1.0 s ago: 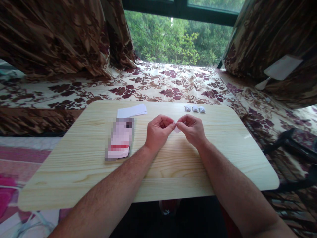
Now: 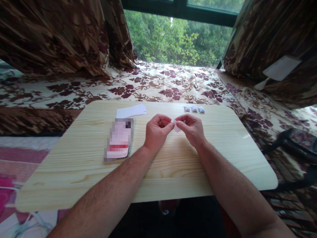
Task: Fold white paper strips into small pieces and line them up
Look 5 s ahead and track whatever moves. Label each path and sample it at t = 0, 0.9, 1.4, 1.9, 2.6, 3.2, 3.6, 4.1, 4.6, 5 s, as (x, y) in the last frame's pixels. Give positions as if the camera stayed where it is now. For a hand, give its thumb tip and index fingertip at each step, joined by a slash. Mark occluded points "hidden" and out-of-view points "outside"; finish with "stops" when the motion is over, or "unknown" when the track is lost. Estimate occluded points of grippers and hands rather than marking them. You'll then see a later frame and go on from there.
small folded white paper: (176, 127) (174, 128) (175, 129) (174, 131) (171, 121) (172, 123) (173, 123) (173, 123) (174, 125) (174, 126)
left hand: (176, 124)/(170, 121) (174, 122)/(171, 127) (175, 123)/(173, 127) (176, 124)/(173, 126) (173, 123)/(166, 119) (173, 124)/(166, 118) (173, 123)/(172, 116) (173, 123)/(171, 119) (172, 125)/(172, 122) (173, 124)/(172, 122)
right hand: (176, 122)/(177, 121) (176, 123)/(177, 125) (177, 124)/(179, 126) (176, 126)/(178, 128) (174, 126)/(177, 127) (174, 123)/(177, 123) (175, 123)/(177, 115) (175, 122)/(179, 123) stops

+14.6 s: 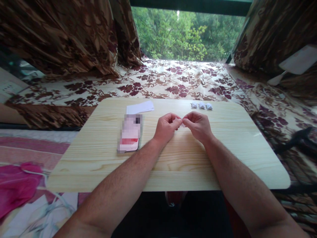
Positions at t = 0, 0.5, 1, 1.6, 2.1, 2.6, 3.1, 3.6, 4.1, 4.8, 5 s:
small folded white paper: (182, 123) (182, 121) (182, 123) (181, 123) (180, 124) (179, 117) (179, 116) (176, 116) (180, 121) (182, 123) (182, 124)
left hand: (182, 120)/(181, 121) (181, 118)/(180, 121) (182, 118)/(180, 124) (183, 119)/(181, 121) (182, 120)/(179, 123) (177, 112)/(173, 114) (179, 114)/(175, 114) (181, 118)/(175, 112) (185, 123)/(181, 116) (185, 121)/(183, 117) (183, 122)/(182, 118)
right hand: (183, 120)/(184, 122) (184, 119)/(185, 120) (184, 121)/(185, 122) (183, 121)/(184, 123) (182, 122)/(184, 125) (183, 119)/(183, 119) (184, 118)/(184, 119) (181, 120)/(183, 122) (183, 119)/(184, 114) (182, 120)/(185, 118) (183, 120)/(184, 118)

